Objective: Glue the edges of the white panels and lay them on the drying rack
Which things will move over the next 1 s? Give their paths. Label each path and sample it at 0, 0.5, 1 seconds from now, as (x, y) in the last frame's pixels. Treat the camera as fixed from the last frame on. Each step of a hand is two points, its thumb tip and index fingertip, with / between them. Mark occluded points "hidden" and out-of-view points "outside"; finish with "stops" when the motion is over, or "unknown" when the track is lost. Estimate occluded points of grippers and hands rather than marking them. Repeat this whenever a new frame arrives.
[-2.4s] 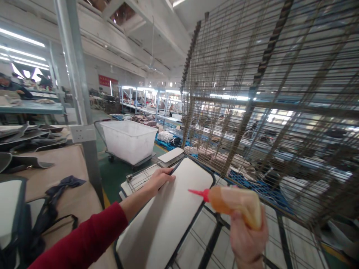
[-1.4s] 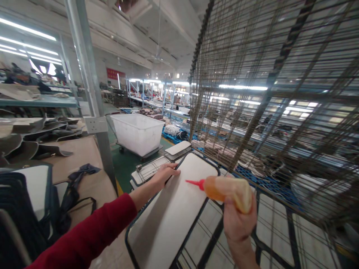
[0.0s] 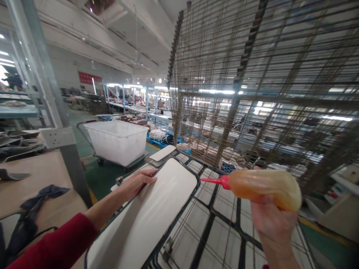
glue squeeze bottle with red nozzle: (259, 188) (240, 198) (200, 213)
white panel with dark trim: (147, 218) (159, 214) (162, 207)
left hand: (159, 180)/(162, 172) (160, 173)/(159, 166) (160, 171)/(157, 165)
right hand: (264, 189)/(274, 174) (242, 201)/(243, 184) (208, 208)/(215, 191)

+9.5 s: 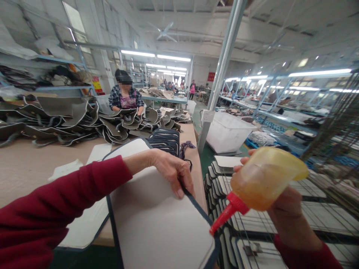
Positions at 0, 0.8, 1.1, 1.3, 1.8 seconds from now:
glue squeeze bottle with red nozzle: (263, 180) (279, 181) (278, 182) (275, 181) (266, 181)
white panel with dark trim: (156, 220) (154, 203) (151, 202) (150, 201) (147, 202)
left hand: (185, 206)/(190, 211) (181, 183)/(189, 184) (180, 176)/(187, 179) (178, 175)/(186, 179) (173, 171)/(183, 173)
right hand: (276, 174)/(255, 153) (292, 185)/(280, 160) (290, 185)/(283, 162) (284, 185)/(281, 161) (273, 185)/(271, 162)

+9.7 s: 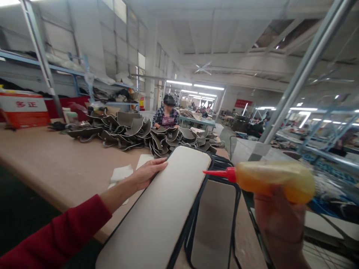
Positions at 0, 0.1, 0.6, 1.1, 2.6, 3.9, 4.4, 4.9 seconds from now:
glue squeeze bottle with red nozzle: (269, 180) (258, 179) (231, 182) (225, 188) (239, 192) hidden (187, 192) (190, 197)
white panel with dark trim: (160, 209) (155, 209) (156, 204) (156, 202) (155, 201) hidden (165, 176) (169, 180)
left hand: (171, 165)/(174, 160) (166, 166)/(170, 161) (164, 165)/(168, 162) (165, 165)/(167, 162) (149, 166)/(149, 164) unknown
right hand: (273, 179)/(288, 165) (258, 177)/(271, 166) (231, 180)/(241, 168) (223, 187)/(233, 174) (242, 189)/(242, 177) unknown

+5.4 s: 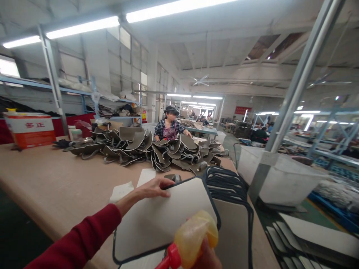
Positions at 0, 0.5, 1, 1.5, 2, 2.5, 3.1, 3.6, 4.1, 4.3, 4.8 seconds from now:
glue squeeze bottle with red nozzle: (194, 239) (265, 228) (279, 205) (275, 209) (273, 211) (275, 220) (277, 228) (280, 239) (281, 246) (281, 250) hidden
white panel with dark trim: (165, 218) (156, 226) (150, 244) (149, 249) (146, 248) (145, 251) (145, 249) (142, 252) (140, 248) (139, 246) (145, 242)
left hand: (171, 198)/(178, 187) (164, 204)/(174, 197) (159, 213)/(170, 203) (155, 224)/(173, 218) (156, 222)/(170, 216) (158, 219)/(172, 215) (157, 218)/(171, 215) (156, 218)/(171, 216) (154, 216)/(170, 212) (153, 216)/(169, 212) (156, 212)/(170, 204)
right hand: (203, 234)/(193, 224) (282, 221)/(268, 204) (284, 204)/(276, 184) (280, 213)/(271, 186) (278, 212)/(270, 187) (279, 221)/(272, 194) (282, 232)/(274, 201) (284, 234)/(273, 208) unknown

